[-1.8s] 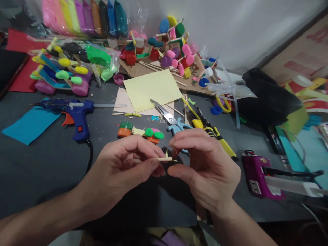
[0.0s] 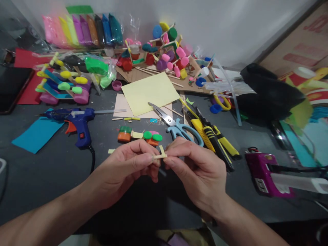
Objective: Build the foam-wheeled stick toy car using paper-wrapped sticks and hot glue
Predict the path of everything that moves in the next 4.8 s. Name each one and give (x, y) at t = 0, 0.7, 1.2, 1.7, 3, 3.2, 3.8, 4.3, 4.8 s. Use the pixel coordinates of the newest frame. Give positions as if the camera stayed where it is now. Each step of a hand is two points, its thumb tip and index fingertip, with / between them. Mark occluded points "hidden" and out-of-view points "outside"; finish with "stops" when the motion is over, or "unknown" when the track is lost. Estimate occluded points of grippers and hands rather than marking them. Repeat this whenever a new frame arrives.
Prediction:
short wooden stick: (158, 157) (154, 156) (153, 157) (156, 159) (156, 160) (157, 160) (158, 162) (159, 163) (160, 164)
curled pale yellow paper strip: (162, 150) (157, 154) (159, 158) (158, 154) (161, 152) (164, 157) (169, 160) (168, 163) (160, 155)
left hand: (158, 153)/(155, 163) (160, 158)/(158, 149) (157, 150)/(150, 156) (152, 159)/(153, 160) (147, 163)/(159, 170) (140, 168)/(156, 170) (147, 169)/(163, 170) (155, 162)/(159, 171) (157, 162)/(156, 170)
right hand: (162, 157)/(162, 164) (159, 158)/(159, 166) (158, 162)/(159, 153) unknown

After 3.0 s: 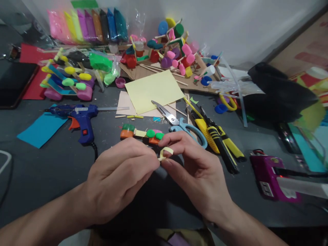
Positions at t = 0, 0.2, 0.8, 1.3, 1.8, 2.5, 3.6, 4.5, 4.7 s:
curled pale yellow paper strip: (166, 151) (168, 157) (173, 160) (172, 163) (164, 154) (162, 151) (170, 158) (162, 148) (160, 147)
left hand: (150, 162)/(162, 169) (143, 166)/(160, 169) (150, 167)/(167, 170) (159, 161)/(163, 170) (161, 161)/(160, 169) (161, 153)/(159, 160) (159, 156)/(166, 157) (168, 153)/(158, 158) (166, 153)/(158, 159)
right hand: (160, 157)/(163, 161) (159, 157)/(161, 162) (159, 161)/(165, 162) (161, 160)/(166, 164) (168, 148)/(171, 168) (159, 164)/(165, 162) (161, 155)/(167, 160) (164, 157)/(161, 160) (164, 156)/(160, 160)

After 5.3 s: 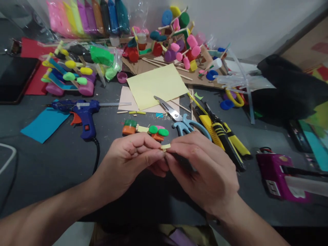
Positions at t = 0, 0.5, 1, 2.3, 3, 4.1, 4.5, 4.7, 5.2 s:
curled pale yellow paper strip: (165, 147) (166, 152) (164, 160) (170, 158) (165, 157) (169, 154) (174, 147) (174, 146) (161, 162)
left hand: (167, 150)/(164, 158) (166, 153)/(165, 155) (169, 158)/(161, 161) (164, 153)/(165, 157) (172, 151)/(167, 157) (170, 158)/(170, 170) stops
right hand: (168, 153)/(164, 157) (167, 153)/(164, 155) (164, 153)/(163, 160) (163, 150)/(168, 160) (164, 150)/(166, 157) (163, 150)/(166, 159) (167, 144)/(172, 154) (168, 143)/(172, 153) (163, 152)/(167, 158)

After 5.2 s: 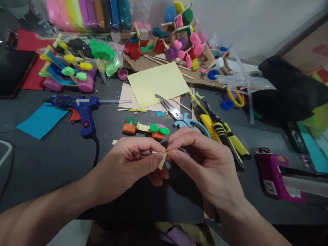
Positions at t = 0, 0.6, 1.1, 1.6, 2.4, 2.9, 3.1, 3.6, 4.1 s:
short wooden stick: (159, 153) hidden hidden hidden (160, 150) (163, 151) (165, 153) (164, 150) (162, 146)
curled pale yellow paper strip: (163, 161) (166, 157) (165, 155) (165, 156) (167, 156) (173, 155) (176, 157) (166, 153) (165, 140)
left hand: (171, 155)/(171, 167) (167, 154)/(173, 161) (167, 152)/(172, 159) (166, 151)/(172, 158) (162, 150)/(165, 159) (161, 152)/(166, 155) (162, 154)/(167, 155) (167, 149)/(173, 157) (164, 139)/(169, 153)
right hand: (165, 150)/(169, 157) (165, 151)/(168, 152) (172, 142)/(167, 153) (163, 155)/(164, 148) (167, 143)/(170, 153) (162, 147)/(168, 154) (162, 148)/(170, 156) (169, 143)/(175, 153) (178, 138)/(181, 152)

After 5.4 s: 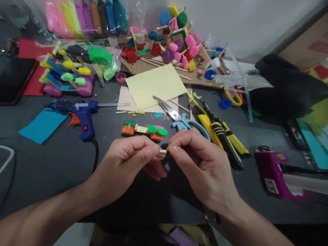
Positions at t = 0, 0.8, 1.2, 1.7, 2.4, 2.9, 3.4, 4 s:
short wooden stick: (162, 152) (151, 137) (151, 137) (158, 146) (157, 151) (156, 155) stops
curled pale yellow paper strip: (160, 157) (161, 157) (159, 156) (171, 141) (163, 144) (164, 147) (167, 144) (168, 144)
left hand: (161, 145)/(166, 163) (150, 135)/(152, 137) (150, 134)/(153, 137) (158, 141)/(161, 148) (171, 157)/(169, 165) (168, 154)/(164, 159) stops
right hand: (169, 144)/(172, 156) (179, 136)/(174, 140) (163, 156)/(166, 163) (174, 146)/(179, 155) (165, 147)/(170, 154) (169, 145)/(170, 155) (161, 151)/(168, 157) (159, 152)/(169, 159)

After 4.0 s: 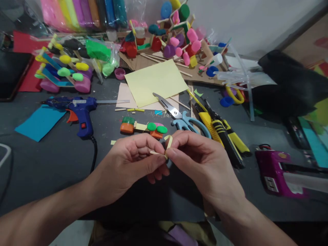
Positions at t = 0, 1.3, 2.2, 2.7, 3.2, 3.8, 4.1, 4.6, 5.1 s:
short wooden stick: (157, 154) (160, 150) (159, 155) (161, 155) (162, 155) (163, 154) (173, 150) (164, 156) (164, 157)
curled pale yellow paper strip: (169, 142) (162, 146) (164, 154) (163, 155) (164, 156) (167, 158) (168, 158) (167, 157) (170, 159)
left hand: (170, 154)/(165, 159) (163, 145)/(158, 151) (158, 156)/(162, 156) (155, 151)/(151, 164) (156, 151)/(154, 164) (157, 152)/(159, 158) (155, 147)/(165, 148) (158, 152)/(157, 165) (159, 157)/(160, 167)
right hand: (159, 150)/(170, 158) (165, 152)/(165, 155) (167, 153)/(165, 156) (166, 152)/(165, 157) (167, 152)/(165, 158) (167, 151)/(166, 158) (170, 151)/(177, 160) (165, 154)/(170, 162) (168, 154)/(171, 164)

